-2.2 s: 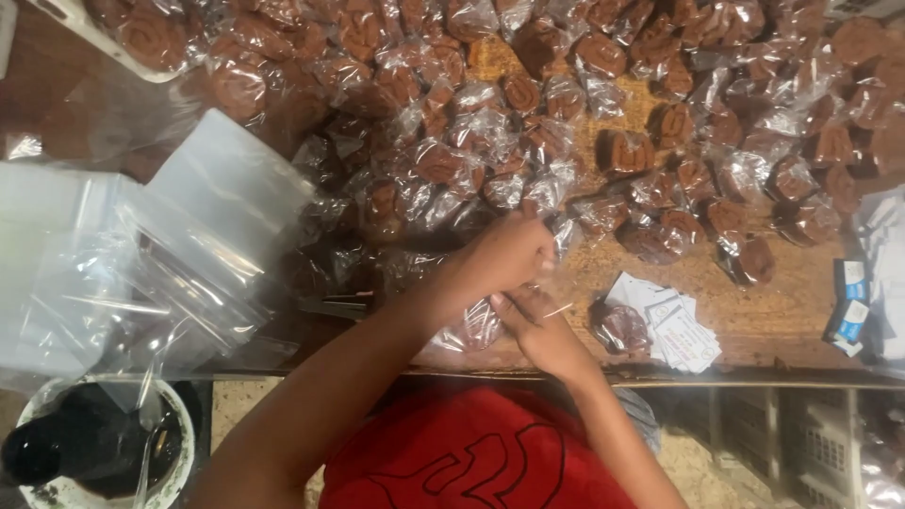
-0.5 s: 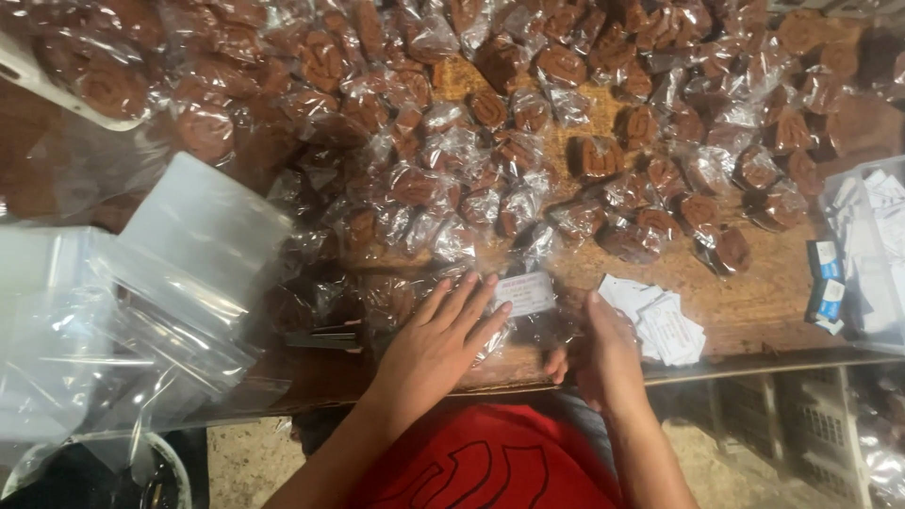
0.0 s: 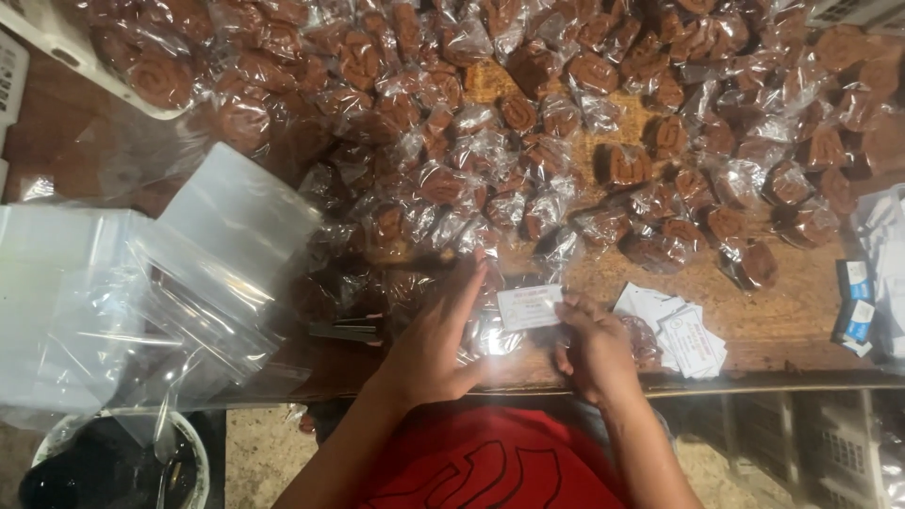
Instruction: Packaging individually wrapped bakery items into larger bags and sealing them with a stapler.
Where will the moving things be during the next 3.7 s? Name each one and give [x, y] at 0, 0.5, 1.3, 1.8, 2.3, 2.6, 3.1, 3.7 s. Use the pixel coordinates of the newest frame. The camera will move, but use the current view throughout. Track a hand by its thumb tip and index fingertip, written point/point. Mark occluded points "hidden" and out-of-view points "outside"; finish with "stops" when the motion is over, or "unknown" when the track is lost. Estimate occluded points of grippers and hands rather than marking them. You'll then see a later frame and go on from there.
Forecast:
clear bag filled with wrapped cakes: [460, 311] [470, 316] [458, 332] [491, 284] [484, 299] [487, 303] [499, 346] [492, 336]
white paper label: [530, 307] [479, 313] [449, 330] hidden hidden hidden hidden hidden
left hand: [487, 358]/[485, 265] [412, 307]/[423, 234] [487, 357]/[493, 235] [474, 307]/[455, 263] [464, 294]/[455, 285] [445, 307]/[457, 328] [490, 352]/[503, 338] [492, 326]/[485, 290]
right hand: [556, 303]/[553, 305] [501, 301]/[516, 284] [530, 324]/[518, 328] [537, 320]/[539, 272] [497, 299]/[534, 256] [502, 357]/[502, 286] [478, 394]/[508, 395] [522, 331]/[513, 325]

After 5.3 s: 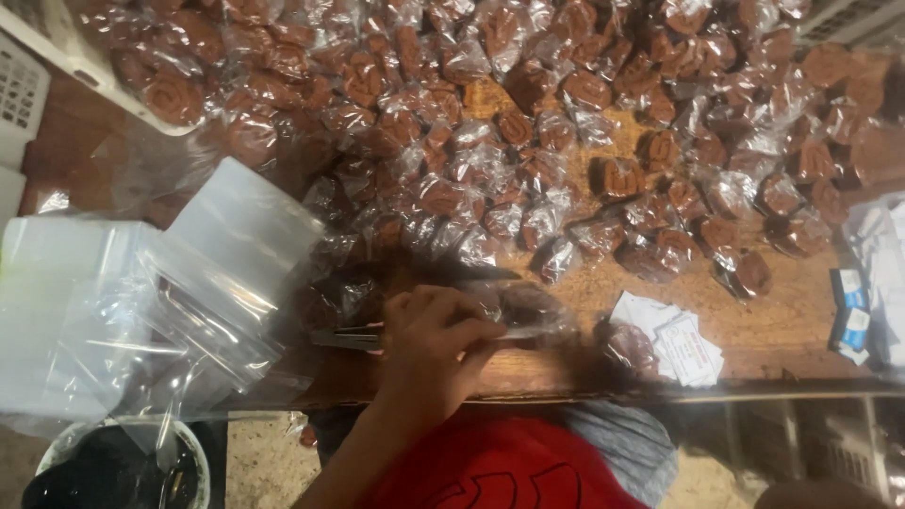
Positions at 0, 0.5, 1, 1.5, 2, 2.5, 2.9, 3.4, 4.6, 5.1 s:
clear bag filled with wrapped cakes: [502, 314] [504, 313] [500, 308] [501, 308] [503, 350] [315, 413] [419, 346] [477, 363] [414, 315] [624, 274]
white paper label: hidden hidden hidden hidden hidden hidden hidden hidden [399, 322] [627, 259]
metal stapler: [346, 339] [346, 339] [346, 339] [346, 339] [346, 339] [345, 341] [521, 329] [527, 357] [537, 320] [536, 319]
dark wrapped cake slice: [628, 346] [628, 346] [628, 346] [628, 346] [627, 327] [653, 338] stops
left hand: [501, 346]/[502, 333] [497, 347]/[495, 329] [493, 330]/[492, 330] [493, 334]/[494, 332] [512, 405]/[511, 418] [276, 446]/[305, 437] [398, 355]/[397, 350] [474, 347]/[473, 345] [400, 318]/[400, 301] [414, 301]/[421, 284]
right hand: [677, 366]/[668, 342] [723, 384]/[749, 333] [676, 327]/[683, 318] [809, 304]/[810, 337] [618, 338]/[608, 326] [362, 357]/[358, 336] [507, 337]/[503, 342] [491, 393]/[496, 340] [549, 340]/[561, 313] [696, 337]/[680, 302]

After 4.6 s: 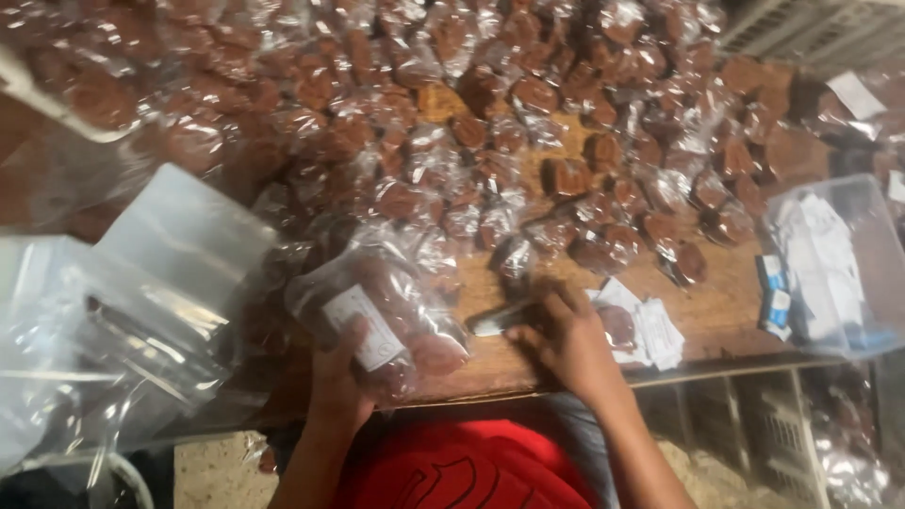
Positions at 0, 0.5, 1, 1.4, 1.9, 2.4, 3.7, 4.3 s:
clear bag filled with wrapped cakes: [379, 318] [582, 269] hidden hidden hidden hidden hidden hidden
white paper label: [363, 327] [585, 255] hidden hidden hidden hidden hidden hidden
clear plastic bag: hidden hidden hidden [169, 313] [46, 398] [397, 442] [402, 405] [403, 400]
left hand: [365, 321]/[365, 305] [379, 303]/[386, 286] [261, 306]/[249, 276] [200, 296]/[210, 290] outside [354, 366]/[358, 358] [368, 361]/[376, 351] [363, 361]/[379, 341]
right hand: [515, 335]/[525, 309] [651, 325]/[634, 294] [839, 259]/[841, 280] [674, 296]/[684, 299] [496, 360]/[509, 297] [429, 318]/[426, 300] [278, 217]/[276, 183] [324, 142]/[336, 124]

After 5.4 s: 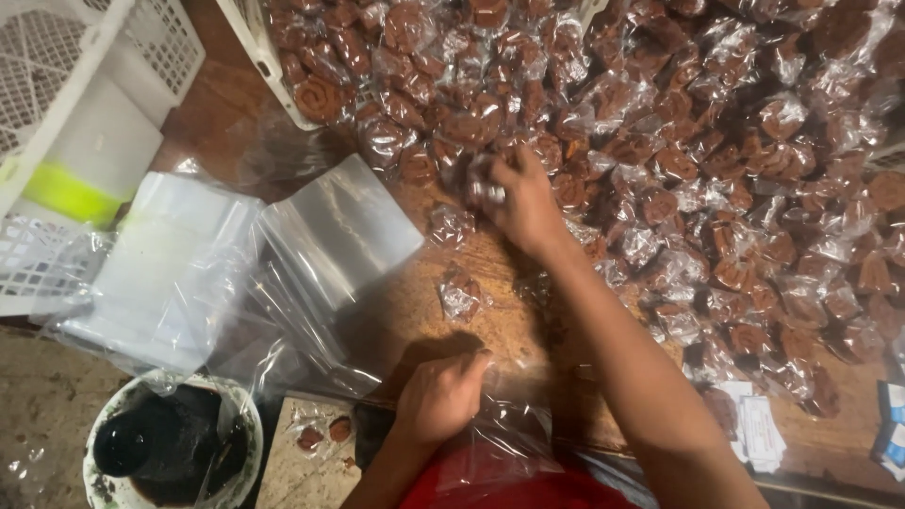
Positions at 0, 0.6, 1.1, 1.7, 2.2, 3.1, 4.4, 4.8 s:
clear plastic bag: [498, 424] [497, 425] [488, 381] [510, 394] [524, 387] [524, 383] [518, 382] [514, 383]
wrapped chocolate roll slice: [485, 184] [519, 290] [534, 330] [588, 318] [517, 352] [530, 380] [521, 378] [518, 387]
wrapped chocolate roll slice: hidden [559, 222] [559, 222] [559, 222] [559, 222] [563, 202] [530, 254] [519, 323]
left hand: [467, 362]/[487, 357] [496, 375]/[475, 376] [456, 347]/[451, 350] [487, 353]/[503, 342] [517, 375]/[502, 323] [481, 353]/[490, 326] [481, 343]/[489, 326] [496, 346]/[482, 315]
right hand: [483, 199]/[483, 184] [516, 293]/[517, 262] [515, 343]/[515, 325] [563, 332]/[593, 289] [531, 378]/[512, 370] [529, 237]/[550, 203] [514, 272]/[505, 246] [501, 348]/[501, 319]

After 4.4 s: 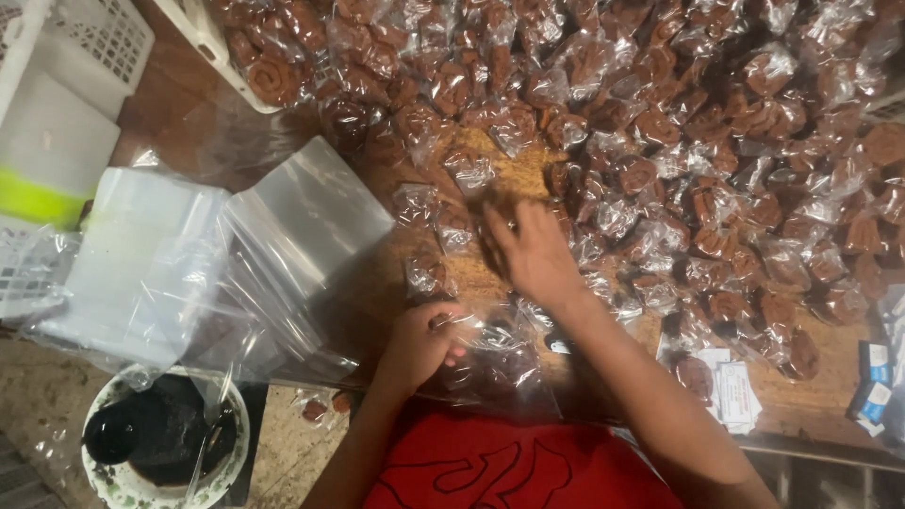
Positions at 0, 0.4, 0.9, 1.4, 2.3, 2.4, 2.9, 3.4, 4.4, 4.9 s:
clear plastic bag: [495, 365] [491, 365] [484, 366] [485, 330] [438, 299] [430, 296] [435, 301] [430, 304] [424, 308] [412, 302]
wrapped chocolate roll slice: [501, 238] [486, 311] [477, 345] [505, 298] hidden hidden hidden hidden hidden hidden
left hand: [456, 328]/[466, 310] [471, 330]/[460, 299] [474, 310]/[482, 293] [495, 324]/[476, 272] [480, 342]/[472, 276] [464, 339]/[463, 278] [467, 336]/[466, 281] [465, 336]/[466, 280] [467, 341]/[468, 279] [477, 325]/[479, 325]
right hand: [488, 255]/[477, 229] [472, 335]/[472, 305] [468, 358]/[475, 336] [545, 300]/[530, 323] [579, 232]/[578, 238] [570, 235]/[566, 237] [632, 188]/[631, 183] [637, 169]/[635, 140] [525, 186]/[513, 153] [602, 308]/[593, 271]

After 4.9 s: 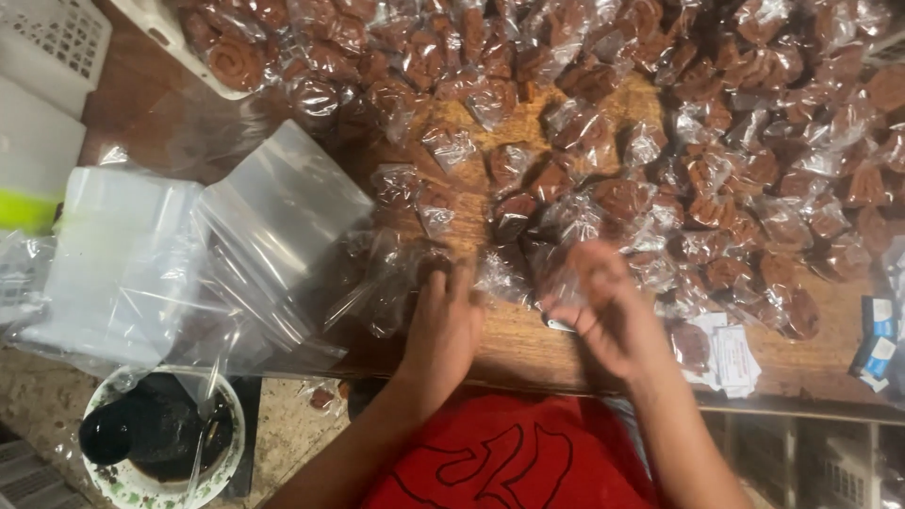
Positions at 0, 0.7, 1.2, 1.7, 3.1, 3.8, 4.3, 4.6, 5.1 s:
clear plastic bag: [396, 286] [407, 289] [409, 288] [470, 298] [460, 296] [466, 302] [472, 302] [468, 289] [444, 289]
wrapped chocolate roll slice: [568, 276] [498, 305] [480, 306] [463, 291] hidden hidden hidden hidden hidden
left hand: [464, 305]/[466, 305] [459, 335]/[474, 284] [471, 354]/[478, 279] [538, 407]/[585, 341] [494, 319]/[483, 244] [493, 326]/[476, 241] [494, 326]/[485, 247] [502, 326]/[497, 259] [508, 326]/[493, 256]
right hand: [586, 279]/[576, 242] [505, 317]/[508, 286] [477, 320]/[481, 289] [536, 334]/[491, 290] [478, 307]/[457, 287] [478, 278]/[472, 263] [478, 303]/[472, 276] [483, 321]/[478, 303] [697, 273]/[695, 254]

